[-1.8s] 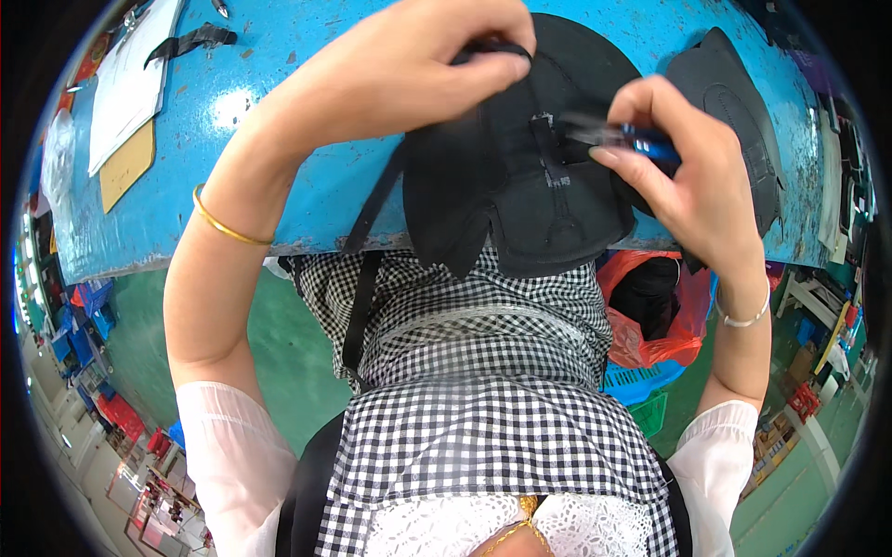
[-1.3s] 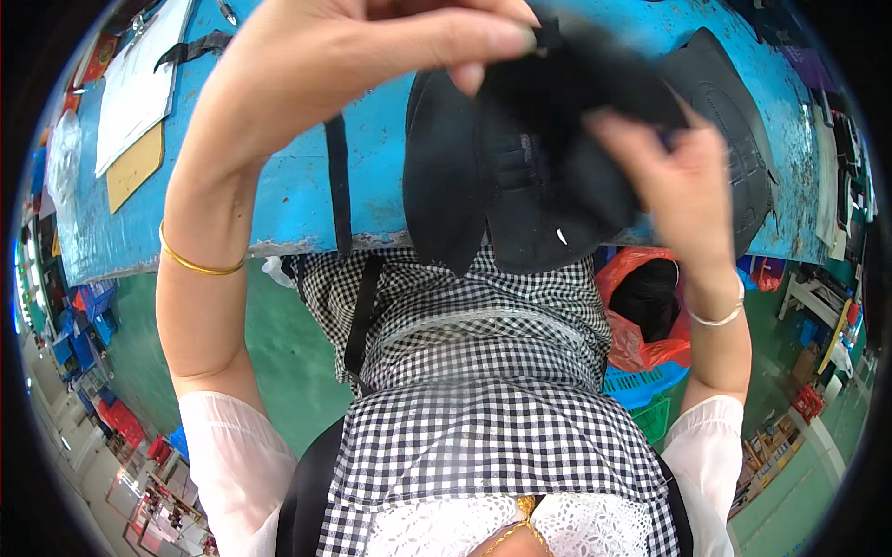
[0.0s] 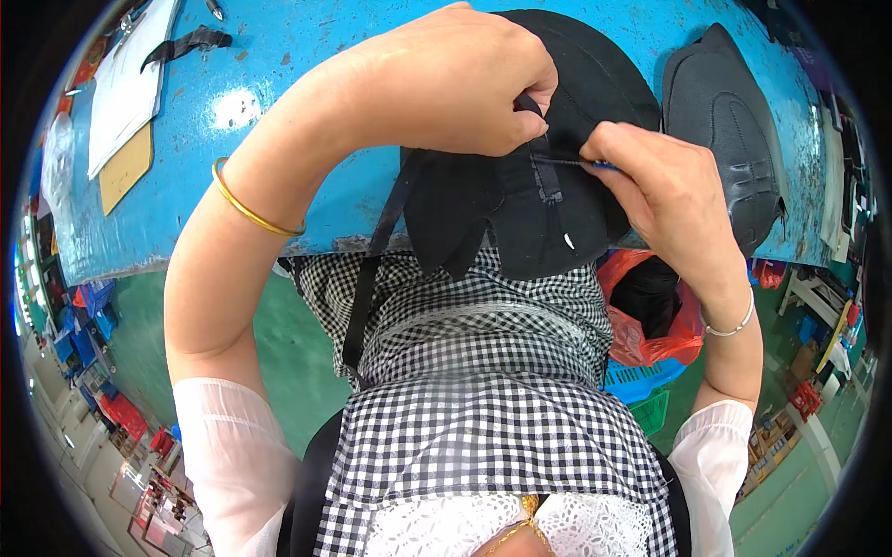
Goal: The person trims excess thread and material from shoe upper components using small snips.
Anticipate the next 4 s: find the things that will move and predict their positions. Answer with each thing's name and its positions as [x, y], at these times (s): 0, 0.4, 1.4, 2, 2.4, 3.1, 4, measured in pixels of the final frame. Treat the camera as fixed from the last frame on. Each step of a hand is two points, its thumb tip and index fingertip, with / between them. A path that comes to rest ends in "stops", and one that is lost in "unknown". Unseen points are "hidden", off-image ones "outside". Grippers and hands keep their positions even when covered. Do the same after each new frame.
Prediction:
blue-handled thread snips: [588, 164] [574, 133] [621, 161] [649, 181] [620, 173] [608, 120] [520, 187]
long black tape strip: [392, 209] [390, 210] [357, 204] [422, 202] [436, 200] [435, 201] [407, 167]
black shoe upper: [530, 170] [530, 170] [764, 136] [734, 127] [734, 127] [734, 127] hidden
left hand: [527, 120]/[507, 105] [513, 117]/[520, 98] [541, 145]/[528, 134] [564, 140]/[560, 112] [546, 104]/[546, 84] [542, 103]/[548, 88] [446, 173]/[445, 163]
right hand: [594, 173]/[602, 160] [569, 142]/[592, 123] [811, 192]/[805, 162] [646, 185]/[652, 172] [624, 177]/[632, 165] [607, 123]/[627, 112] [559, 193]/[558, 149]

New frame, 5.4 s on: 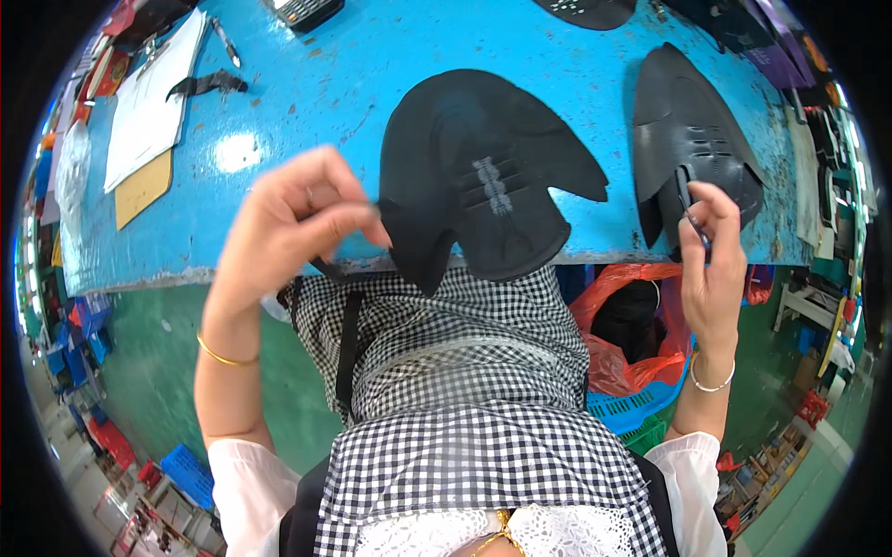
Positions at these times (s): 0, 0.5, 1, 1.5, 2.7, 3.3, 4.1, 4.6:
blue-handled thread snips: [691, 212] [596, 151] [542, 222] [540, 178] hidden [542, 210] [527, 159] [495, 248]
long black tape strip: [332, 267] [330, 243] [334, 258] [344, 237] [336, 229] [351, 262] [362, 245] [365, 236]
black shoe upper: [485, 170] [485, 170] [485, 170] [485, 170] [710, 130] [673, 130] stops
left hand: [371, 207]/[350, 207] [488, 197]/[482, 187] [486, 180]/[475, 162] [472, 158]/[465, 149] [480, 170]/[470, 165] [485, 181]/[467, 158] [464, 159]/[453, 146] [464, 150]/[453, 146]
right hand: [675, 223]/[685, 186] [584, 161]/[573, 164] [561, 222]/[565, 207] [541, 182]/[548, 165] [760, 175]/[756, 146] [557, 208]/[562, 193] [512, 168]/[528, 143] [525, 241]/[509, 221]

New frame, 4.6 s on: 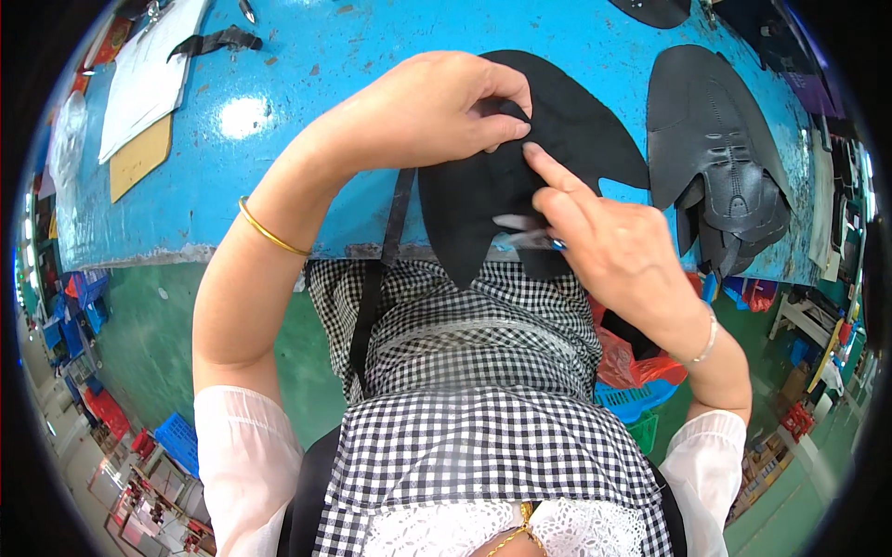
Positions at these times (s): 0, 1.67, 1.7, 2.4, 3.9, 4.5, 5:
blue-handled thread snips: [537, 234] [643, 318] [655, 326] [641, 343] [704, 269] [718, 241] [728, 233]
long black tape strip: [399, 212] [559, 396] [557, 400] [527, 366] [594, 311] [529, 265] [492, 256]
left hand: [516, 129]/[502, 122] [630, 401]/[632, 284] [626, 410]/[629, 283] [573, 346]/[556, 225] [524, 382]/[510, 367] [438, 323]/[410, 316] [284, 328]/[283, 331]
right hand: [567, 229]/[557, 209] [587, 334]/[571, 311] [602, 343]/[588, 329] [568, 355]/[572, 331] [664, 254]/[658, 257] [686, 221]/[681, 223] [726, 205]/[721, 195]

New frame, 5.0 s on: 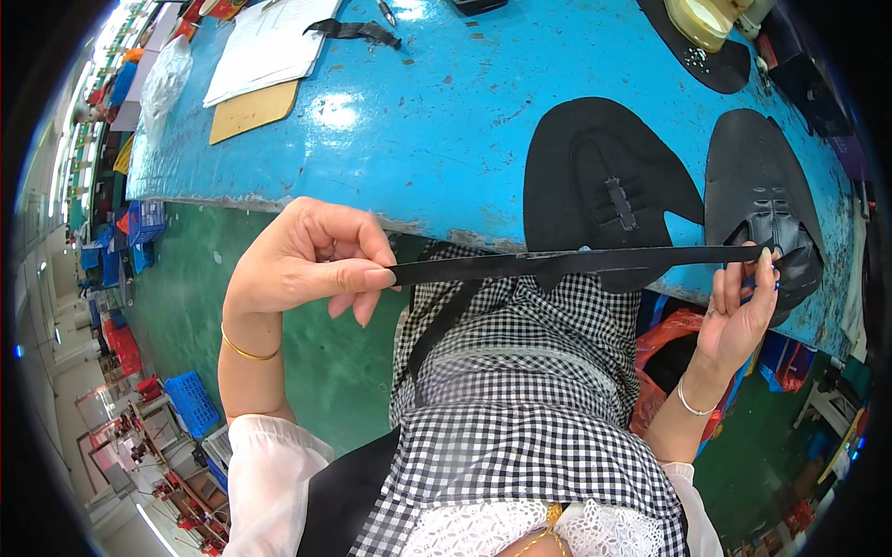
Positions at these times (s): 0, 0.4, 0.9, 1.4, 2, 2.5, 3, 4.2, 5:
blue-handled thread snips: [764, 281] [733, 269] [631, 278] [711, 289] [778, 299] [783, 308] [759, 184] [792, 211] [792, 211]
long black tape strip: [571, 262] [515, 204] [385, 96] stops
black shoe upper: [606, 188] [606, 188] [604, 193] [827, 169] [752, 207] hidden hidden hidden hidden
small stack of matte black shoe uppers: hidden hidden hidden hidden hidden [717, 210] [546, 147] [593, 186] [595, 312]
left hand: [386, 277]/[380, 283] [347, 184]/[331, 200] [287, 65]/[275, 46] [543, 21]/[560, 0] [787, 208]/[800, 164] [753, 190]/[750, 166] [505, 116]/[542, 104] [539, 256]/[560, 210] [463, 283]/[551, 235]
right hand: [763, 256]/[760, 247] [722, 239]/[723, 229] [621, 291]/[633, 235] [834, 230]/[844, 207] [757, 265]/[767, 257] [761, 268]/[772, 262] [735, 202]/[750, 175] [662, 269]/[692, 195] [709, 366]/[702, 260]

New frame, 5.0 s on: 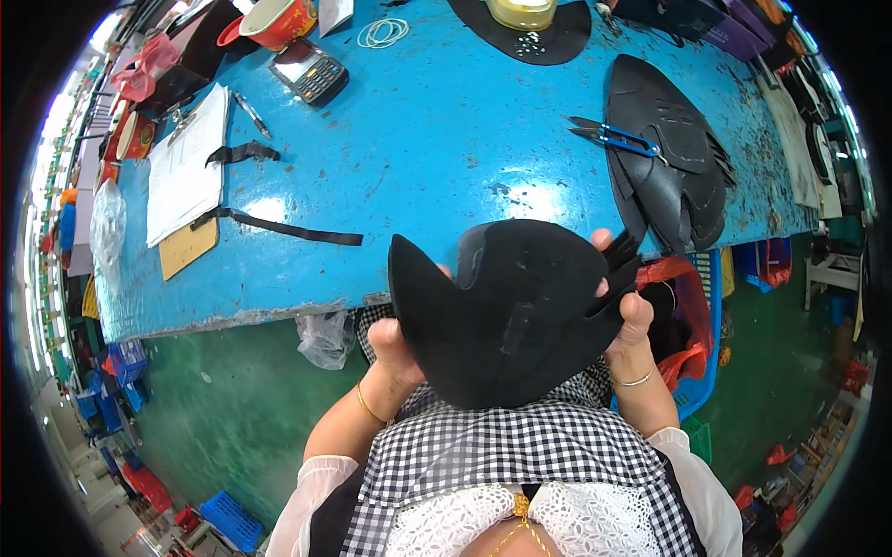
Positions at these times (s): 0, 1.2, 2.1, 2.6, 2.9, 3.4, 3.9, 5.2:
blue-handled thread snips: [617, 139] [590, 127] [712, 117] stops
small stack of matte black shoe uppers: [509, 313] [315, 222] [303, 217] stops
thick stack of glossy black shoe uppers: [669, 156] [669, 156] [613, 202] [605, 232] [599, 226] [604, 194] [549, 123] [528, 183]
left hand: [382, 333]/[447, 265] [289, 256]/[262, 207] [484, 228]/[495, 183] [602, 210]/[594, 130] [627, 219]/[617, 149] [596, 175]/[590, 144] [516, 230]/[516, 194] [483, 273]/[473, 160]
right hand: [633, 316]/[589, 226] [603, 138]/[591, 116] [632, 115]/[636, 118] [706, 227]/[703, 211] [678, 245]/[686, 217] [684, 303]/[672, 285] [622, 239]/[644, 168] [575, 240]/[655, 151]

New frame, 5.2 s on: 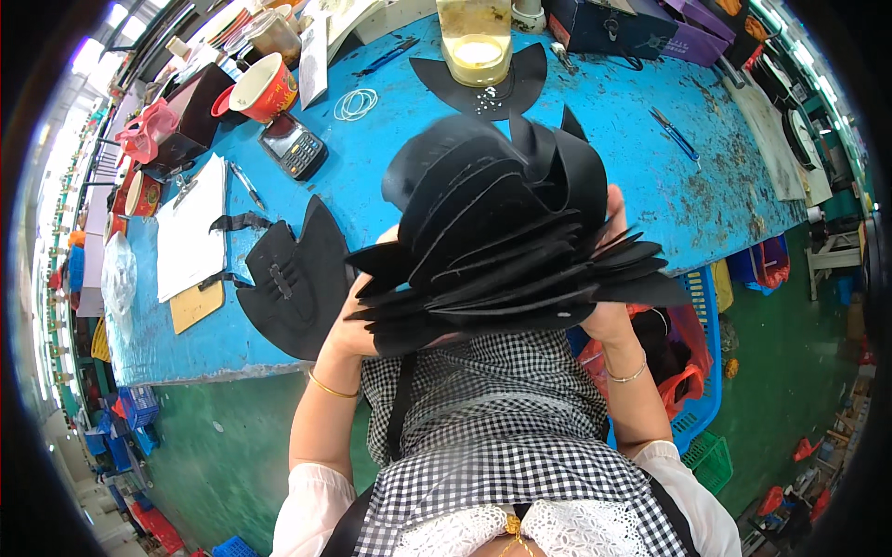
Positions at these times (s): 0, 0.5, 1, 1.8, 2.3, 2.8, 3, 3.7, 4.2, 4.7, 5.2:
thick stack of glossy black shoe uppers: [495, 237] [502, 363] [499, 375] [475, 361] [478, 380] [470, 264] [475, 254] [494, 337] [493, 364] [506, 253] [481, 261]
left hand: [450, 329]/[427, 231] [413, 368]/[440, 274] [419, 383]/[464, 323] [390, 328]/[426, 293] [376, 349]/[411, 348] [436, 336]/[410, 284] [438, 309]/[393, 246] [440, 346]/[456, 300] [402, 369]/[459, 348] [473, 316]/[446, 254] [249, 342]/[246, 318]
right hand: [535, 290]/[610, 188] [654, 327]/[582, 225] [608, 342]/[573, 280] [575, 292]/[560, 296] [619, 343]/[553, 302] [569, 316]/[621, 182] [522, 299]/[568, 196] [596, 358]/[591, 213] [595, 345]/[567, 264] [566, 205]/[582, 161] [377, 357]/[341, 321]

